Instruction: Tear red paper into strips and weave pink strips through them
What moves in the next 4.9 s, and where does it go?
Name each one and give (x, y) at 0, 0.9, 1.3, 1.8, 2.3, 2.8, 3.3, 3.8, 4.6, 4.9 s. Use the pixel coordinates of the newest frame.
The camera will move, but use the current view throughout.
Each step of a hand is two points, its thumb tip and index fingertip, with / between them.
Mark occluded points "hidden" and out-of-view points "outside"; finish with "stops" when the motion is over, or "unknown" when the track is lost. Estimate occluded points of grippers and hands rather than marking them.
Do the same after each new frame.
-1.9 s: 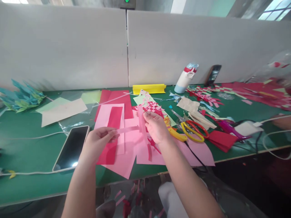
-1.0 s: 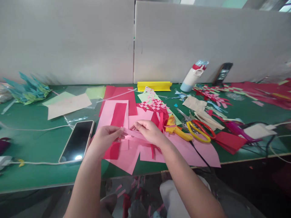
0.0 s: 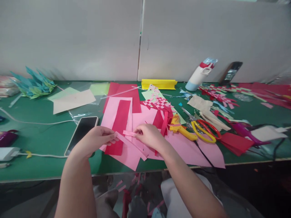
pink paper strip: (130, 145) (131, 136) (130, 130) (132, 131) (130, 126) (124, 121) (118, 110) (124, 113) stops
bunch of pink paper strips: (139, 137) (144, 130) (144, 130) (145, 129) (148, 126) (153, 122) (152, 123) (151, 123) (151, 131) (147, 134)
left hand: (119, 136)/(118, 138) (117, 127)/(117, 130) (115, 125)/(114, 127) (117, 124)/(116, 127) (114, 122)/(113, 122) (105, 120)/(104, 120) (98, 115)/(98, 115) (103, 116)/(101, 117) (103, 116)/(103, 116) (107, 116)/(106, 116)
right hand: (135, 135)/(135, 137) (136, 124)/(137, 126) (137, 124)/(137, 126) (138, 123)/(138, 125) (142, 119)/(141, 120) (154, 112)/(154, 111) (152, 113)/(151, 112) (150, 113)/(149, 113) (146, 117)/(142, 118) (157, 121)/(155, 122)

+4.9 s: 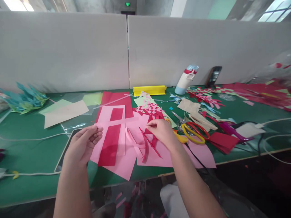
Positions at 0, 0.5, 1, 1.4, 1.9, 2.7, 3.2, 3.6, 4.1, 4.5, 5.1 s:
pink paper strip: (116, 122) (119, 122) (118, 125) (118, 127) (118, 128) (124, 132) (127, 136) (124, 130) (123, 125) (124, 121) (122, 120)
red paper strips: (151, 144) (150, 138) (149, 135) (151, 134) (150, 135) (147, 132) (146, 134) (147, 135) (151, 133) (150, 133) (149, 129)
left hand: (97, 127)/(97, 128) (100, 126)/(99, 127) (98, 127)/(99, 128) (97, 127)/(97, 129) (99, 128)/(99, 130) (101, 129)/(101, 130) (107, 130)/(107, 130) (106, 127)/(105, 128) (106, 126)/(106, 128) (108, 128)/(107, 129) (105, 128)/(105, 129)
right hand: (147, 127)/(146, 128) (143, 128)/(142, 130) (144, 122)/(143, 124) (145, 122)/(145, 122) (146, 121)/(145, 122) (144, 121)/(145, 121) (145, 122)/(145, 122) (144, 123)/(144, 121) (143, 120)/(142, 120) (140, 126)/(140, 119) (143, 124)/(143, 118)

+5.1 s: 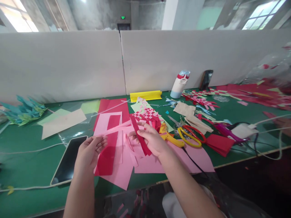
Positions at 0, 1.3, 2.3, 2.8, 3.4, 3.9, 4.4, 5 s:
pink paper strip: (118, 128) (123, 142) (124, 136) (124, 136) (121, 138) stops
red paper strips: (140, 136) (131, 147) (135, 161) (134, 162) (136, 159) (140, 159) (135, 159) (147, 147)
left hand: (102, 136)/(102, 137) (122, 140)/(121, 140) (124, 144)/(123, 143) (122, 145)/(123, 147) (123, 143)/(123, 144) (125, 161)/(125, 162) (120, 139)/(119, 146) (103, 144)/(103, 141)
right hand: (137, 131)/(138, 125) (124, 141)/(125, 142) (126, 142)/(127, 145) (125, 143)/(126, 146) (126, 141)/(128, 143) (127, 141)/(129, 143) (125, 145)/(124, 152) (139, 138)/(141, 142)

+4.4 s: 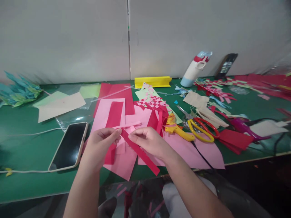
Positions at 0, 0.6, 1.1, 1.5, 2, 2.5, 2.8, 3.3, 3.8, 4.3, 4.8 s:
red paper strips: (140, 152) (153, 138) (152, 137) (149, 139) (151, 139) (152, 139) (150, 139) (148, 137) (147, 136) (155, 125) (156, 126)
left hand: (123, 129)/(121, 136) (103, 132)/(103, 129) (111, 130)/(108, 132) (110, 129)/(111, 124) (114, 130)/(113, 126) (112, 129)/(114, 129) (115, 127)/(114, 128) (118, 126)/(118, 125) (118, 125)/(119, 125) (114, 127)/(112, 123) (108, 128)/(107, 123)
right hand: (129, 136)/(127, 143) (144, 129)/(146, 133) (144, 129)/(146, 133) (144, 130)/(145, 135) (146, 130)/(146, 134) (146, 130)/(145, 133) (145, 130)/(142, 133) (141, 129)/(140, 126) (140, 127)/(139, 125) (154, 115)/(153, 115) (153, 116)/(152, 116)

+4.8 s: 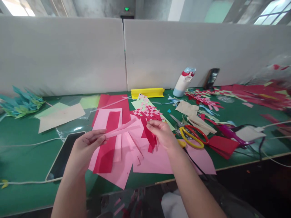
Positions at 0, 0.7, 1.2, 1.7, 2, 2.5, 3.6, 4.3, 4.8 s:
pink paper strip: (121, 130) (119, 129) (118, 129) (119, 132) (119, 132) (118, 128) (129, 127) (132, 128) (138, 125)
red paper strips: (149, 134) (147, 135) (145, 135) (141, 136) (139, 136) (139, 137) (134, 146) (135, 145) (133, 149)
left hand: (106, 137)/(105, 132) (106, 136)/(105, 131) (107, 136)/(105, 131) (105, 139)/(105, 133) (106, 138)/(105, 132) (107, 135)/(106, 131) (117, 133)/(116, 130) (120, 133)/(120, 134) (124, 132)/(124, 131)
right hand: (146, 125)/(146, 124) (143, 127)/(143, 126) (142, 127)/(141, 126) (139, 128)/(139, 127) (137, 129)/(138, 128) (137, 129)/(137, 128) (129, 136)/(127, 136) (131, 135)/(129, 135) (129, 137)/(127, 138)

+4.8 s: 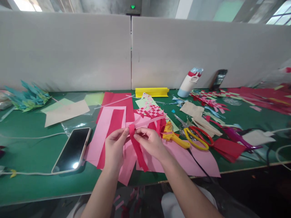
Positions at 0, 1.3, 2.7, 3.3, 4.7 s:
pink paper strip: (143, 123) (160, 126) (158, 125) (159, 128) (122, 113)
red paper strips: (137, 147) (138, 148) (138, 148) (140, 151) (119, 144)
left hand: (129, 129)/(129, 129) (138, 134)/(138, 135) (135, 132)/(134, 131) (139, 134)/(136, 133) (109, 125)/(106, 127)
right hand: (134, 134)/(132, 135) (143, 123)/(141, 123) (142, 125)/(142, 129) (139, 129)/(142, 132) (130, 167)/(131, 168)

